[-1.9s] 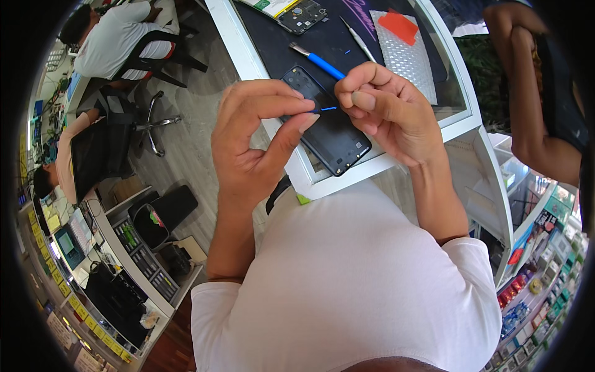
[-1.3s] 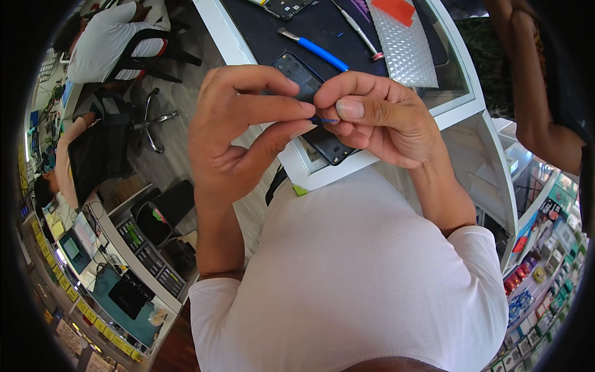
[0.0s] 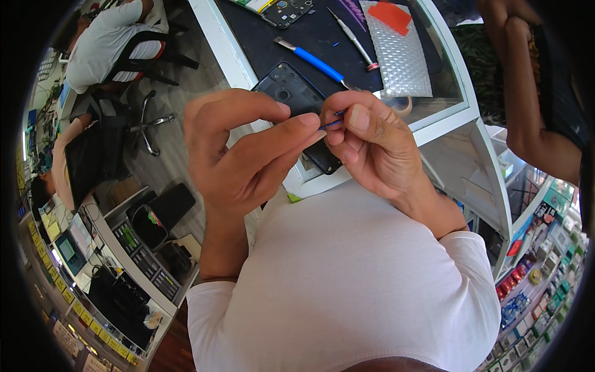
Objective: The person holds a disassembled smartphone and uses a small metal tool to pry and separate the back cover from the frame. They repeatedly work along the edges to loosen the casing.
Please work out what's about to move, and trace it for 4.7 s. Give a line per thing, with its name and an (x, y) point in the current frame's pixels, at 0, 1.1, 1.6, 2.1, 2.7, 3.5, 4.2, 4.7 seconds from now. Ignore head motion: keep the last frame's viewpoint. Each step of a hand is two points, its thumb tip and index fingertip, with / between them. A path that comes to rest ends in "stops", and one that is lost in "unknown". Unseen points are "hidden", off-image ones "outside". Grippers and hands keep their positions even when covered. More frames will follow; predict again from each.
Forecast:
small blue side-button strip: (331, 124) (322, 123) (325, 121) (318, 127) (316, 127) (305, 115) (304, 120) (302, 124)
left hand: (304, 134)/(304, 126) (300, 130)/(294, 117) (304, 127)/(304, 115) (306, 132)/(298, 121) (307, 136)/(296, 121) (297, 130)/(289, 112) (297, 128)/(290, 117) (297, 131)/(287, 127)
right hand: (360, 111)/(329, 95) (352, 125)/(322, 110) (345, 124)/(321, 107) (349, 135)/(318, 103) (334, 134)/(323, 110) (319, 129)/(313, 107) (322, 132)/(317, 117) (316, 138)/(312, 124)

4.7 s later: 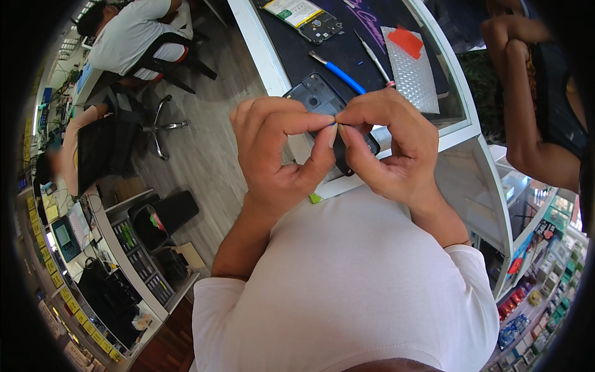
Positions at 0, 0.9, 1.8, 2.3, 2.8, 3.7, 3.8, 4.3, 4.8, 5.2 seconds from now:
small blue side-button strip: (336, 121) (339, 119) (340, 122) hidden hidden (414, 115) (413, 116) (410, 115) hidden hidden
left hand: (328, 128)/(324, 121) (335, 128)/(331, 114) (335, 130)/(326, 117) (345, 124)/(342, 120) (356, 123)/(351, 118) (380, 132)/(383, 125) (383, 129)/(385, 122) (298, 81)/(293, 70) (288, 83)/(293, 70) (290, 81)/(293, 61)
right hand: (345, 134)/(346, 119) (350, 129)/(346, 115) (353, 133)/(348, 120) (365, 128)/(365, 116) (364, 93)/(367, 88) (416, 118)/(419, 111) (418, 118)/(421, 112) (418, 116)/(420, 110) (376, 131)/(378, 122) (349, 130)/(352, 121)

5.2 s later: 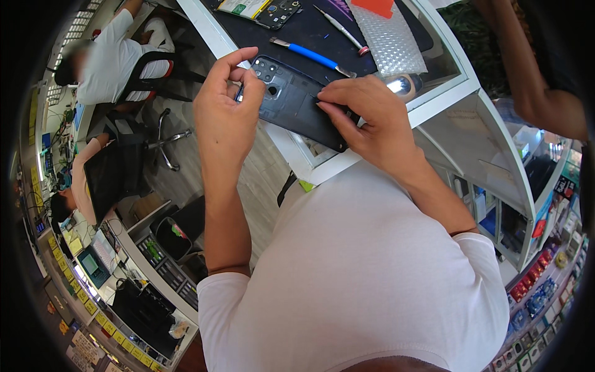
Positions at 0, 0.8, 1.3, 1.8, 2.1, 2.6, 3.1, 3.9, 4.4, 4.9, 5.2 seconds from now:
black phone back cover: (299, 104) (299, 106) (294, 108) (282, 109) (278, 117) (283, 132) (288, 149) (290, 146) (298, 149) (317, 158) (318, 171)
small blue side-button strip: hidden hidden hidden hidden hidden (305, 93) (294, 103) (288, 98) (295, 100) (303, 116) (307, 132)
left hand: (255, 74)/(255, 53) (251, 85)/(250, 65) (247, 86)/(247, 68) (226, 93)/(238, 75) (221, 106)/(238, 87) (218, 115)/(239, 88) (238, 136)/(241, 105) (268, 116)/(272, 107) (277, 122)/(280, 113) (283, 123)/(297, 126) (285, 124)/(294, 127)
right hand: (328, 109)/(327, 100) (352, 114)/(351, 106) (350, 123)/(348, 114) (372, 96)/(375, 88) (370, 85)/(373, 79) (322, 95)/(321, 88) (317, 105)/(313, 95) (321, 104)/(314, 90) (321, 102)/(324, 90) (326, 114)/(331, 103) (325, 130)/(333, 127)

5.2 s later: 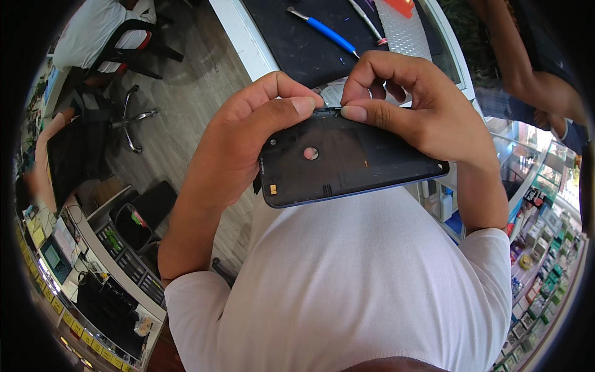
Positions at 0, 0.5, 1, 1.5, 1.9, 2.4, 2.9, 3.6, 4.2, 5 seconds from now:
black phone back cover: (346, 154) (339, 155) (339, 150) (340, 154) (343, 154) (339, 149) (339, 149) (330, 159) (328, 147) (332, 148)
small blue side-button strip: (328, 110) (324, 104) (325, 100) (329, 102) (328, 102) (332, 99) (332, 125) (331, 160) (329, 153) (327, 107)
left hand: (308, 96)/(312, 103) (305, 89)/(307, 97) (307, 86)/(311, 93) (308, 90)/(312, 96) (310, 88)/(313, 95) (317, 121)/(314, 98) (323, 140)/(308, 122) (307, 160)/(305, 146) (314, 160)/(307, 142) (309, 125)/(304, 105)
right hand: (350, 111)/(355, 109) (350, 117)/(348, 107) (350, 104)/(350, 95) (359, 105)/(354, 98) (357, 105)/(358, 98) (360, 105)/(359, 89) (358, 130)/(356, 111) (355, 148)/(352, 141) (344, 140)/(354, 132) (357, 114)/(351, 96)

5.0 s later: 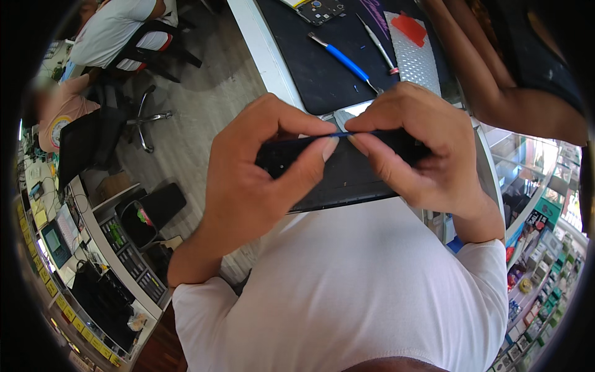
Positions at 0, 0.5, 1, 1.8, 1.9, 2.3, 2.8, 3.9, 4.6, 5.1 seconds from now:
black phone back cover: (342, 171) (342, 206) (352, 220) (348, 220) (350, 217) (356, 213) (354, 218) (349, 224) (353, 218) (348, 216)
left hand: (323, 149)/(321, 132) (327, 157)/(318, 156) (342, 157)/(327, 164) (343, 160)/(326, 161) (341, 156)/(324, 161) (344, 148)/(324, 150) (348, 158)/(331, 157) (350, 170)/(334, 168) (352, 154)/(340, 154) (346, 162)/(333, 158)
right hand: (366, 143)/(362, 127) (366, 154)/(358, 147) (376, 152)/(367, 153) (368, 147)/(373, 155) (370, 147)/(374, 153) (377, 140)/(384, 141) (378, 146)/(378, 145) (370, 164)/(377, 155) (380, 142)/(386, 161) (374, 151)/(376, 155)

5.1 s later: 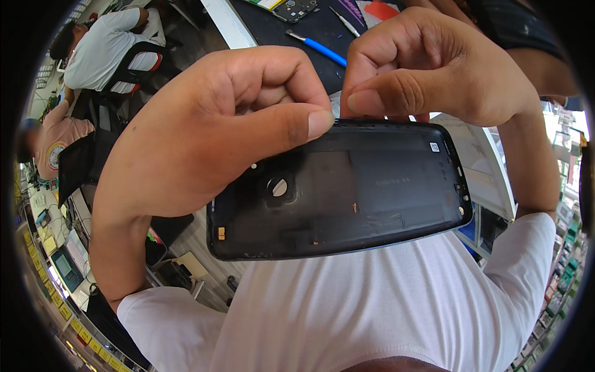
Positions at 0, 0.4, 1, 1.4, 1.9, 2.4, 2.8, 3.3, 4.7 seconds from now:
black phone back cover: (338, 188) (345, 187) (348, 185) (351, 179) (342, 161) (341, 160) (340, 161) (339, 169) (336, 136)
left hand: (324, 125)/(312, 126) (331, 110)/(316, 117) (325, 105)/(309, 118) (328, 100)/(312, 109) (314, 86)/(303, 100) (317, 89)/(303, 102) (315, 90)/(298, 102) (315, 97)/(298, 107) (311, 92)/(300, 108)
right hand: (353, 107)/(359, 117) (376, 105)/(369, 116) (366, 105)/(361, 114) (389, 83)/(383, 91) (350, 84)/(353, 88) (339, 75)/(345, 79) (339, 80)/(345, 79) (355, 82)/(363, 81) (345, 89)/(350, 79)

